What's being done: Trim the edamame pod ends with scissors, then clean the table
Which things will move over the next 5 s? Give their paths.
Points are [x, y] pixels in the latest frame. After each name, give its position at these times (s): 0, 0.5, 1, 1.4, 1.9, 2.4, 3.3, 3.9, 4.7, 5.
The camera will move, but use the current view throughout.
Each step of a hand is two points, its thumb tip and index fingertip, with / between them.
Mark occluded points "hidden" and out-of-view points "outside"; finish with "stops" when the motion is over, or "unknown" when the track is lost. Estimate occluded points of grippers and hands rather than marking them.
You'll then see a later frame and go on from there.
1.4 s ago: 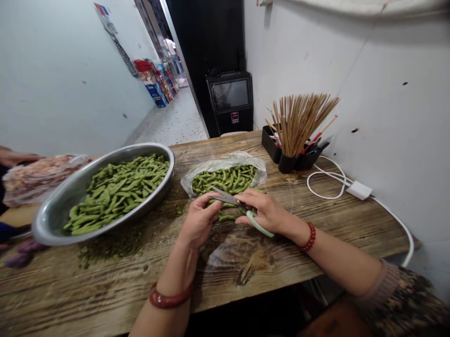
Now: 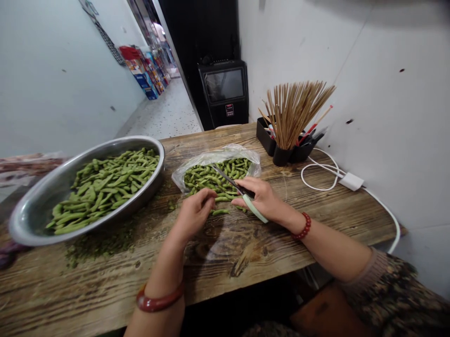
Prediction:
scissors with pale green handles: [240, 191] [240, 191] [236, 198] [235, 201] [233, 201] [233, 200] [233, 197] [234, 199] [240, 191] [241, 191]
handful of green edamame pods: [206, 200] [209, 204] [206, 193] [204, 197] [205, 198] [208, 199] [199, 197] [199, 197] [187, 204] [201, 205]
left hand: [217, 201]/[221, 202] [221, 206]/[219, 206] [215, 194]/[214, 193] [218, 196]/[216, 196] [220, 197]/[219, 197] [221, 198]/[218, 200] [210, 192]/[207, 192] [211, 193]/[209, 193] [190, 187]/[189, 195] [211, 206]/[210, 209]
right hand: [231, 205]/[230, 187] [231, 204]/[230, 186] [229, 217]/[225, 191] [227, 222]/[223, 196] [227, 224]/[224, 197] [227, 218]/[225, 199] [229, 217]/[224, 190] [229, 219]/[223, 191] [231, 205]/[229, 185] [231, 205]/[230, 185]

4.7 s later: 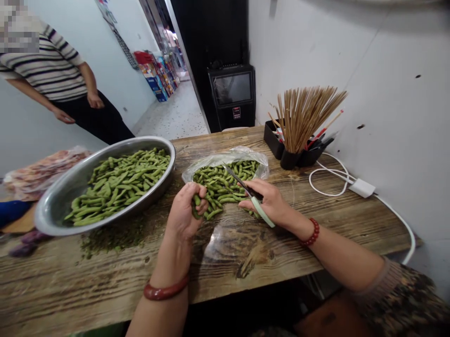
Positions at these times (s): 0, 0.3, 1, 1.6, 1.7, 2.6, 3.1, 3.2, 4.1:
scissors with pale green handles: [249, 192] [250, 192] [249, 191] [246, 197] [245, 198] [244, 201] [246, 196] [246, 197] [244, 202]
handful of green edamame pods: [197, 202] [209, 204] [208, 197] stops
left hand: [201, 185]/[199, 194] [219, 205]/[217, 208] [224, 196]/[221, 198] [225, 196]/[223, 194] [225, 196]/[220, 195] [228, 197]/[227, 196] [227, 196]/[224, 198] stops
right hand: [240, 205]/[238, 186] [240, 205]/[239, 186] [239, 205]/[239, 186] [238, 211]/[236, 192] [238, 213]/[235, 193] [239, 217]/[234, 198] [238, 210]/[237, 195] [238, 212]/[236, 193] [240, 218]/[235, 202]

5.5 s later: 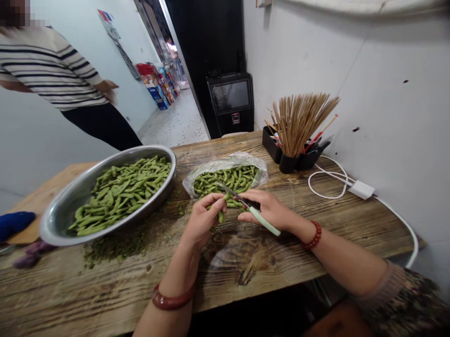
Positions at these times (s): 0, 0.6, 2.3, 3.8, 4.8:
scissors with pale green handles: [246, 205] [246, 205] [250, 197] [254, 190] [243, 206]
left hand: [227, 198]/[226, 201] [225, 198]/[223, 204] [143, 192]/[148, 192] [220, 197]/[219, 197] [220, 201]/[216, 197]
right hand: [238, 219]/[237, 207] [238, 221]/[235, 203] [241, 208]/[239, 196] [244, 197]/[242, 187] [239, 229]/[233, 201]

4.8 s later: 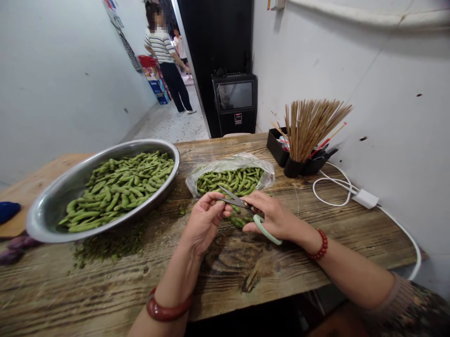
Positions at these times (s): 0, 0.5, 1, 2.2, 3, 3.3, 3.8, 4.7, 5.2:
scissors with pale green handles: [250, 209] [248, 211] [250, 211] [249, 208] [254, 200] [254, 201] [254, 202] [249, 211] [252, 204]
handful of green edamame pods: [222, 201] [219, 209] [221, 207] [227, 205] [210, 202] [211, 209] [213, 205] [219, 208] [218, 201]
left hand: [228, 203]/[223, 198] [234, 208]/[236, 207] [235, 208]/[233, 209] [235, 206]/[236, 203] [215, 197]/[214, 194] [221, 208]/[222, 208] [226, 208]/[223, 205] [235, 210]/[237, 208] [225, 203]/[223, 201]
right hand: [244, 232]/[239, 204] [245, 228]/[239, 205] [247, 226]/[240, 208] [246, 224]/[240, 200] [248, 213]/[247, 197] [248, 214]/[246, 198] [247, 215]/[245, 198] [244, 231]/[239, 207] [246, 219]/[244, 202]

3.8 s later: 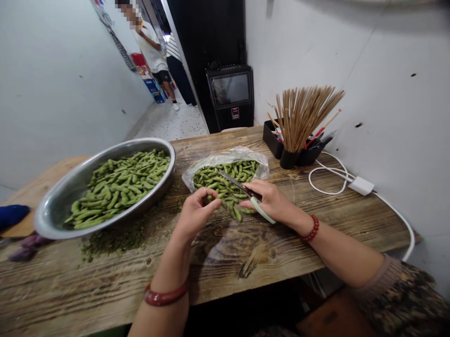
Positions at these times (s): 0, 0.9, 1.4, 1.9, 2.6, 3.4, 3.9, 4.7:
scissors with pale green handles: [248, 194] [244, 202] [247, 196] [244, 201] [243, 204] [248, 195] stops
handful of green edamame pods: [209, 198] [214, 201] [212, 194] [209, 195] [211, 196] [194, 192] [202, 194] [216, 199]
left hand: [222, 200]/[219, 199] [229, 202]/[231, 200] [220, 196]/[218, 194] [218, 195]/[214, 191] [220, 198]/[217, 194] [194, 189]/[196, 193] [206, 207]/[202, 210] [223, 200]/[228, 194]
right hand: [242, 207]/[240, 190] [239, 222]/[234, 200] [241, 210]/[239, 194] [239, 220]/[233, 195] [239, 220]/[232, 198] [241, 209]/[239, 192] stops

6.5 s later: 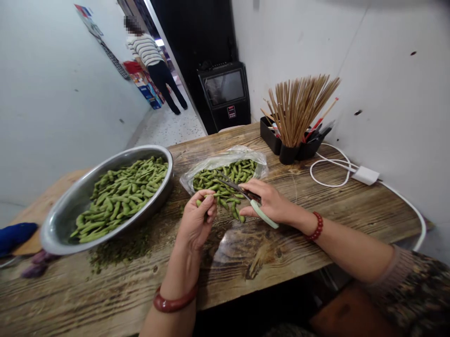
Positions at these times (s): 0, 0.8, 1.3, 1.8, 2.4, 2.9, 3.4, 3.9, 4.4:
handful of green edamame pods: [204, 205] [210, 206] [185, 209] [193, 206] [202, 203] [207, 205] stops
left hand: [216, 196]/[213, 195] [225, 198]/[221, 201] [188, 195]/[188, 195] [210, 208]/[209, 209] [216, 200]/[216, 200] [220, 200]/[223, 198] stops
right hand: [240, 215]/[236, 190] [239, 223]/[233, 200] [241, 205]/[239, 188] [241, 208]/[238, 190] [240, 209]/[237, 192] [240, 212]/[237, 196] [240, 216]/[235, 198] [240, 217]/[235, 199] [241, 222]/[233, 199]

